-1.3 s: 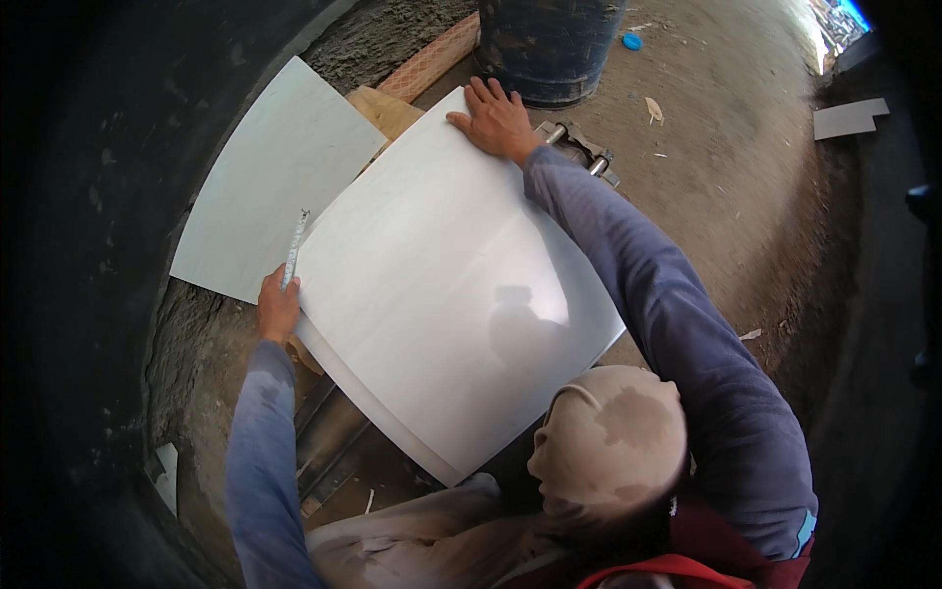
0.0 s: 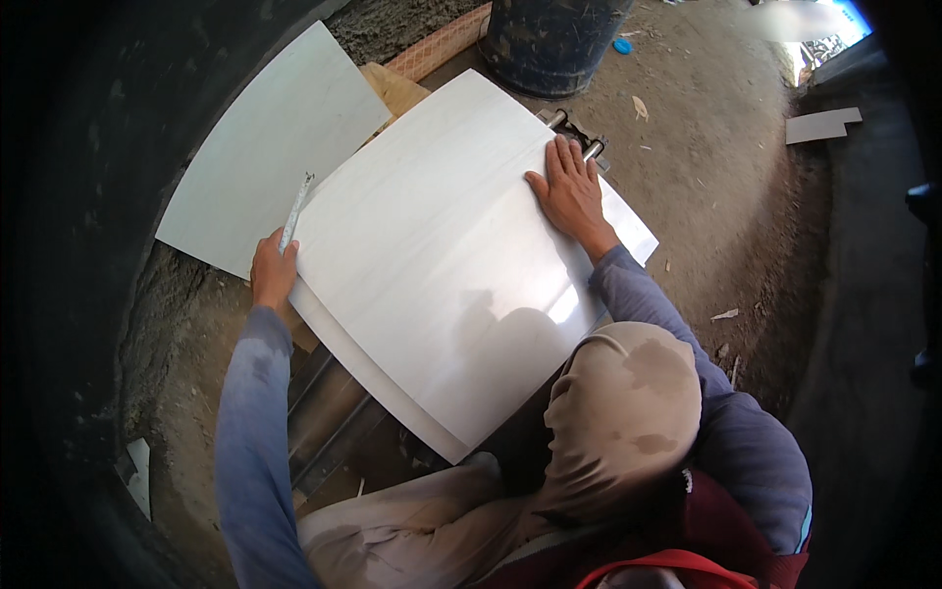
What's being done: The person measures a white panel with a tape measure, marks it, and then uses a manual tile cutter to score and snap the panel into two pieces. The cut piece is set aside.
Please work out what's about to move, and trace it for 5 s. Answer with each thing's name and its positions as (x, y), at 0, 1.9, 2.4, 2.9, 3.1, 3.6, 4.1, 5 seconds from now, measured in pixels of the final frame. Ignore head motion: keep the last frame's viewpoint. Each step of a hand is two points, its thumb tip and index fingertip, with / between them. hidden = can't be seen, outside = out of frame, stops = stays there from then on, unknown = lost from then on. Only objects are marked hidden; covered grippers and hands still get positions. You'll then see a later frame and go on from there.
metal measuring tape strip: (294, 214) (228, 240) (327, 214) (336, 224) (340, 223) (332, 220) (334, 203) (329, 198)
left hand: (292, 243)/(283, 228) (232, 263)/(238, 275) (305, 237)/(307, 254) (317, 241)/(317, 254) (317, 241)/(316, 253) (293, 251)/(295, 260) (282, 258)/(285, 263) (283, 250)/(283, 256)
right hand: (530, 174)/(555, 141) (310, 245)/(301, 216) (408, 132)/(412, 120) (388, 180)/(386, 182) (394, 180)/(393, 182) (427, 151)/(425, 153) (434, 112)/(435, 112) (429, 103)/(434, 98)

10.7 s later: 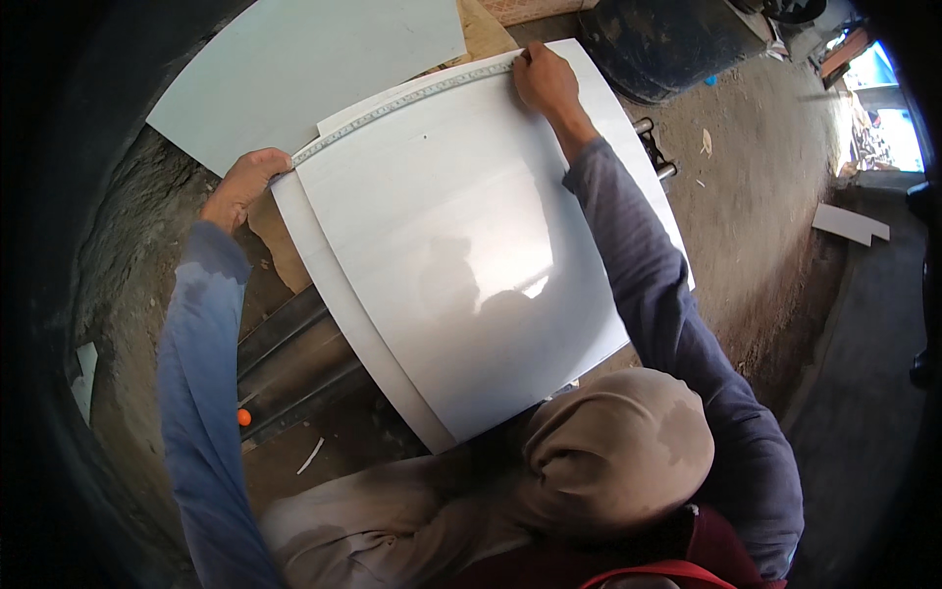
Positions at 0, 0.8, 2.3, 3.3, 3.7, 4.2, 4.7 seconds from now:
metal measuring tape strip: (377, 113) (375, 108) (495, 373) (501, 391) stops
left hand: (287, 160)/(290, 164) (288, 160)/(294, 167) (413, 406)/(411, 406) (435, 422)/(430, 424) stops
right hand: (517, 53)/(525, 57) (510, 44)/(516, 46) (674, 298)/(666, 295) (648, 304)/(647, 304) stops

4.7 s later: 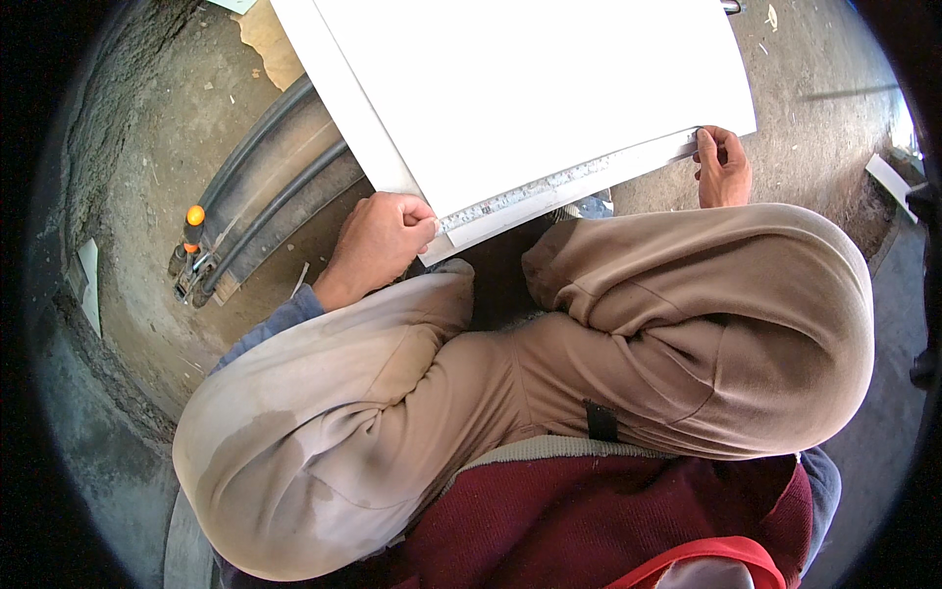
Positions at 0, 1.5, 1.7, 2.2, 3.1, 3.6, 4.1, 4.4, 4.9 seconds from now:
metal measuring tape strip: (521, 193) (525, 198) (525, 197) (526, 197) (524, 197) (524, 197) (540, 196) stops

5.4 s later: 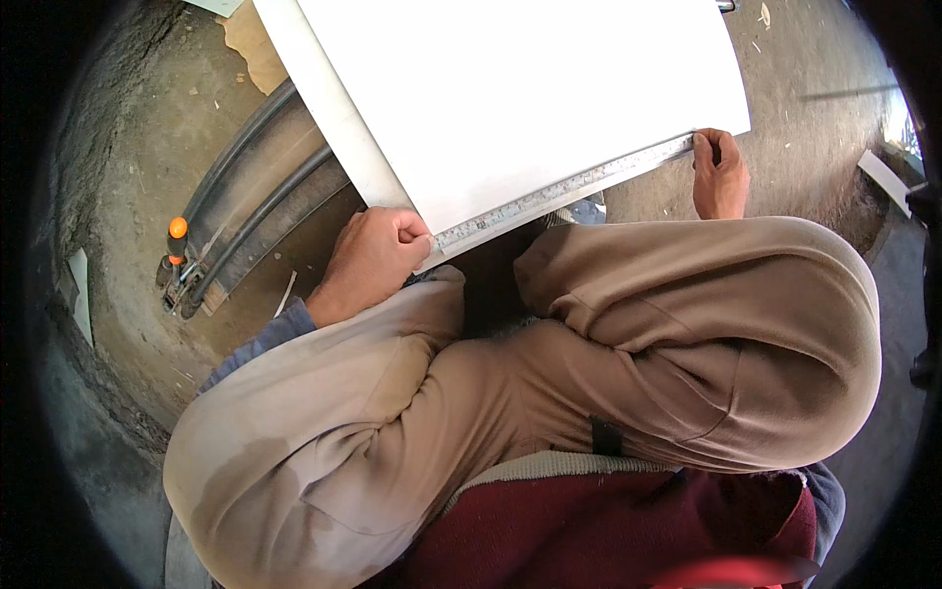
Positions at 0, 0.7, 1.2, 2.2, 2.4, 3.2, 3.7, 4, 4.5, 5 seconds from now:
metal measuring tape strip: (523, 205) (535, 204) (543, 203) (431, 106) (399, 161) hidden hidden hidden hidden hidden
white tile with notched corner: (523, 71) (523, 71) (523, 71) (523, 71) (523, 71) (523, 71) (523, 71) (523, 71) (516, 17) (515, 23)
left hand: (425, 241)/(421, 245) (424, 241)/(417, 247) (421, 243)/(416, 249) (295, 255)/(300, 254) (265, 231)/(269, 230) (343, 119)/(347, 106) (380, 141)/(386, 129) (390, 152)/(393, 139) (355, 129)/(330, 100) (342, 101)/(335, 84)
right hand: (700, 136)/(701, 139) (697, 132)/(697, 133) (697, 138)/(697, 145) (749, 85)/(740, 69) (611, 94)/(605, 20) (819, 146)/(819, 138) outside unknown

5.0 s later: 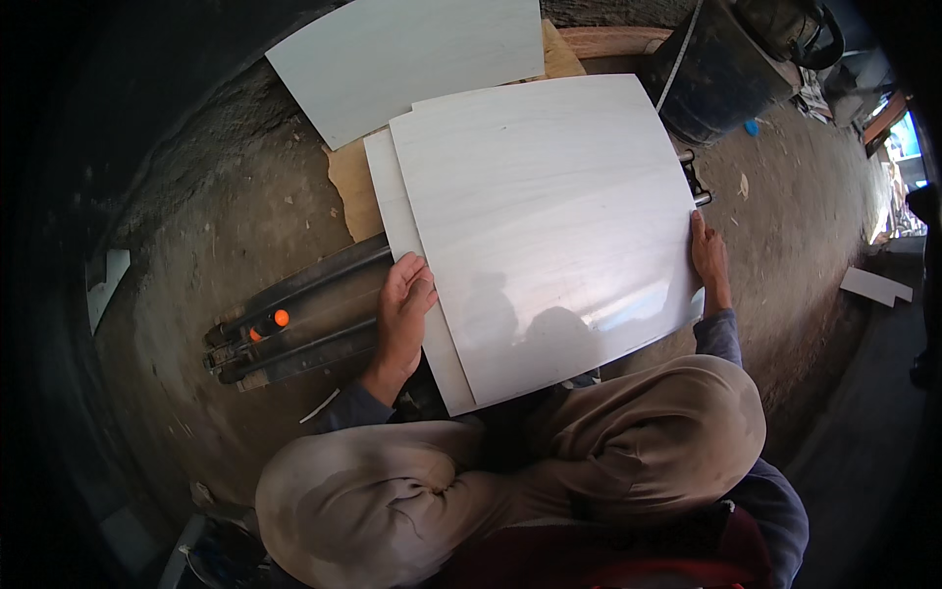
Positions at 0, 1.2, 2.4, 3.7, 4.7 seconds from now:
left hand: (425, 273)/(416, 255) (428, 283)/(420, 266) (424, 280)/(427, 271) (384, 130)/(380, 131) (413, 113)/(401, 124)
right hand: (699, 212)/(698, 233) (704, 201)/(705, 222) (698, 208)/(694, 235) (692, 321)/(692, 315) (708, 305)/(713, 297)

